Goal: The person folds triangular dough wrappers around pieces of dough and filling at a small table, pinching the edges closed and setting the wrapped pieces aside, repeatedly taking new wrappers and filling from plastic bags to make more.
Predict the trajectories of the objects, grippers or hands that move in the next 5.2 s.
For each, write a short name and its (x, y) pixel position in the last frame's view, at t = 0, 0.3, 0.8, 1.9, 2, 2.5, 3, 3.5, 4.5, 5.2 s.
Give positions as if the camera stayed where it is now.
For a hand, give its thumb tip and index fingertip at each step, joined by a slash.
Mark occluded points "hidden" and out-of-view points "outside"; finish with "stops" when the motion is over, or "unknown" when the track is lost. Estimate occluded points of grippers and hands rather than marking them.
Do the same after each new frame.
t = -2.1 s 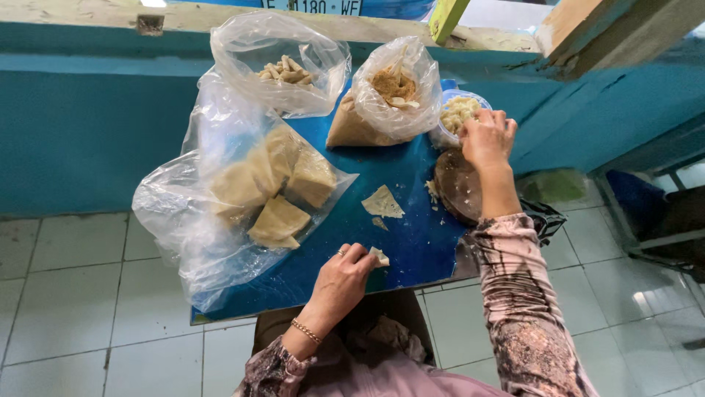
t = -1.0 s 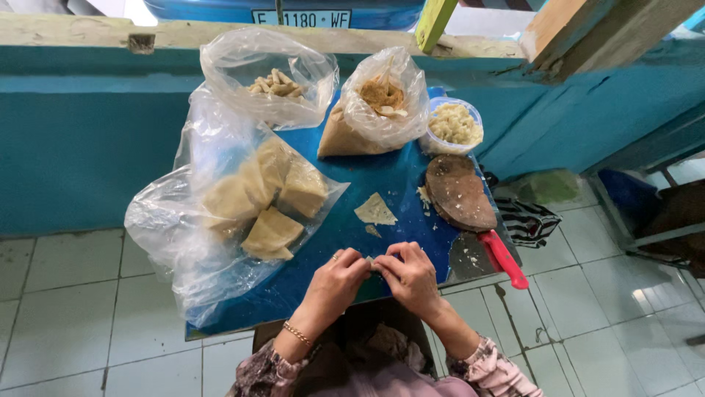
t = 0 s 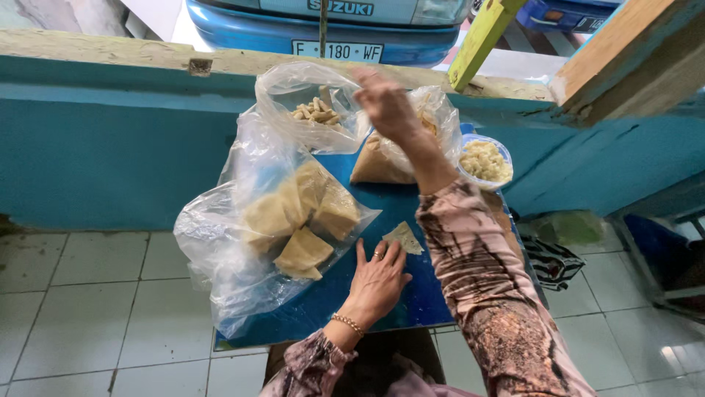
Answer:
triangular dough wrapper: (404, 238) (404, 238) (412, 240) (378, 292) (374, 292) (370, 285) (372, 286) (372, 286) (372, 278) (370, 275)
small white plastic spoon: (425, 141) (424, 138) (421, 134) (393, 284) (388, 285) (377, 285) (410, 232) (413, 140) stops
left hand: (408, 278)/(403, 248) (405, 266)/(397, 255) (400, 237)/(394, 228) (363, 288)/(369, 267) (360, 287)/(365, 266) (358, 291)/(358, 279) (357, 295)/(347, 287) (358, 295)/(346, 293) (369, 293)/(365, 286) (364, 296)/(369, 290)
right hand: (364, 92)/(359, 73) (416, 142)/(425, 140) (428, 130)/(427, 129) (413, 284)/(409, 278) (408, 286)/(403, 278) (406, 290)/(392, 274) (429, 236)/(426, 231) (399, 245)/(401, 242) (378, 296)/(377, 281) (379, 300)/(376, 283)

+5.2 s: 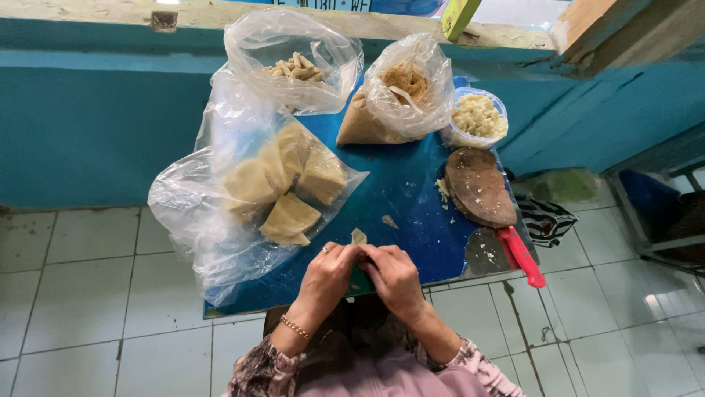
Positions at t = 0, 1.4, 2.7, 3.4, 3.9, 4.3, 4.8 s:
triangular dough wrapper: (358, 239) (367, 256) hidden hidden hidden hidden hidden
triangular dough wrapper: hidden hidden hidden (349, 218) (379, 238) (382, 248) (369, 243)
left hand: (353, 260)/(357, 253) (360, 256)/(355, 257) (293, 265)/(293, 254) (346, 239)/(344, 229) (374, 246)/(376, 244) (383, 250)/(376, 244) (359, 248)/(354, 244)
right hand: (368, 263)/(364, 247) (369, 270)/(369, 262) (285, 206)/(279, 203) (359, 223)/(356, 216) (388, 248)/(388, 238) (394, 249)/(389, 245) (399, 227)/(392, 226)

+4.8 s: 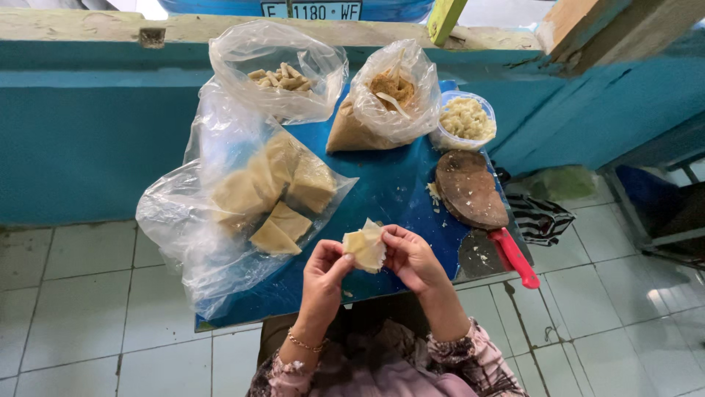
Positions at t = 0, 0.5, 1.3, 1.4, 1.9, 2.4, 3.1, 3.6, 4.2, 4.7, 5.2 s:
triangular dough wrapper: (373, 243) (405, 200) (369, 213) stops
triangular dough wrapper: hidden hidden (359, 268) (365, 270) (402, 217) (369, 234) (378, 231) stops
triangular dough wrapper: (359, 249) (318, 253) (359, 282) (363, 284) (338, 284) (333, 277) (384, 263) (382, 254) stops
left hand: (349, 255)/(344, 251) (311, 256)/(304, 249) (355, 282)/(348, 275) (356, 285)/(350, 276) (331, 281)/(324, 277) (326, 275)/(319, 269) (371, 262)/(365, 243) (362, 254)/(359, 256) (359, 254)/(359, 243) (361, 259)/(363, 247) (362, 263)/(365, 244)
right hand: (390, 233)/(382, 232) (405, 204)/(402, 199) (365, 259)/(357, 249) (364, 264)/(362, 256) (398, 215)/(396, 214) (363, 253)/(374, 233) (391, 258)/(391, 254) (415, 193)/(418, 181) (466, 143)/(469, 133) (467, 143)/(470, 135) (388, 241)/(372, 228)

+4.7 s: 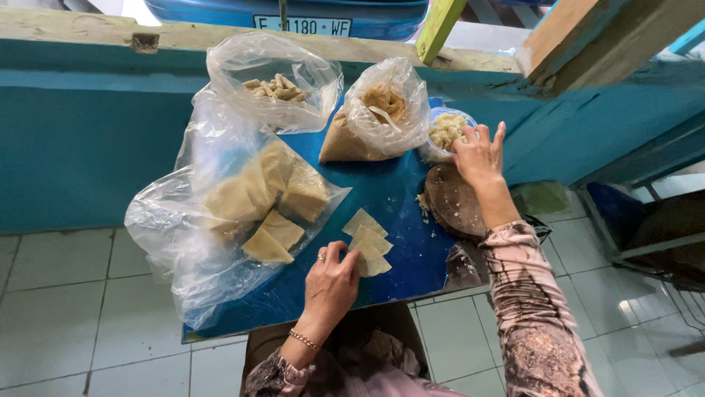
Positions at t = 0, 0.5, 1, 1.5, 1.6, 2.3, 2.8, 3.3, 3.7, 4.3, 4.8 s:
right hand: (454, 157)/(457, 149) (381, 250)/(365, 238) (384, 235)/(360, 225) (374, 232)/(365, 205) (376, 254)/(361, 230) (374, 256)/(360, 235) (437, 152)/(431, 146) (437, 150)/(440, 141) (387, 83)/(389, 83) (387, 111)/(399, 113) (390, 99)/(390, 102)

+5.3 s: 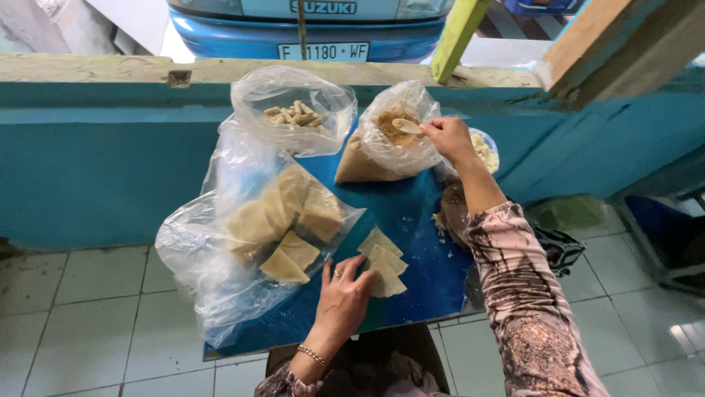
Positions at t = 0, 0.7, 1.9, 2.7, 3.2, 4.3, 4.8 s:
small white plastic spoon: (407, 126) (392, 276) hidden hidden hidden hidden hidden
triangular dough wrapper: (389, 283) (390, 287) (384, 281) (389, 284) (388, 281) (378, 278) (378, 273)
left hand: (367, 286)/(373, 275) (368, 291)/(379, 276) (368, 286)/(360, 284) (377, 297)/(375, 289) (375, 296)/(372, 292) (371, 267)/(367, 266) (371, 267)/(369, 266)
right hand: (421, 126)/(422, 131) (407, 272)/(409, 269) (407, 136)/(409, 126) (399, 295)/(407, 282) (397, 287)/(405, 272) (382, 283)/(384, 277) (383, 270)/(386, 265)

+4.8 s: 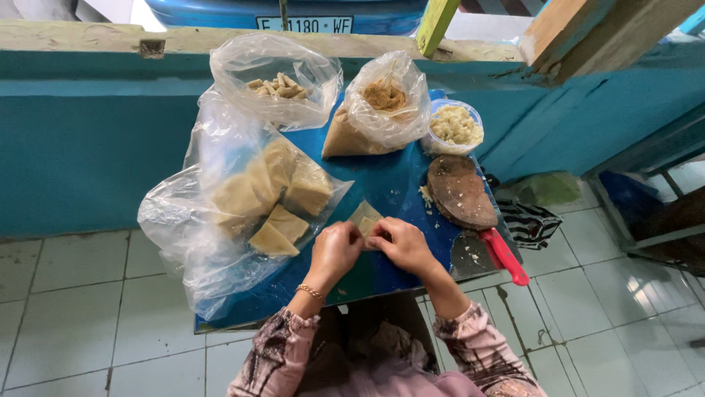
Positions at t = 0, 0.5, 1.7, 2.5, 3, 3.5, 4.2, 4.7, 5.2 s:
small white plastic spoon: hidden hidden hidden hidden (385, 110) (384, 105) (383, 224) (382, 232) (402, 99)
triangular dough wrapper: (369, 225) (369, 225) (369, 225) (369, 225) (369, 225) (369, 225) (379, 236) stops
triangular dough wrapper: (367, 244) (368, 243) (327, 96) hidden hidden hidden hidden hidden hidden
right hand: (372, 240)/(374, 236) (371, 237)/(375, 234) (336, 99)/(328, 90) (377, 106)/(378, 105) (400, 109)/(401, 107) (393, 92)/(395, 95) (406, 214)/(402, 212) (408, 241)/(396, 229) (421, 119)/(412, 101)

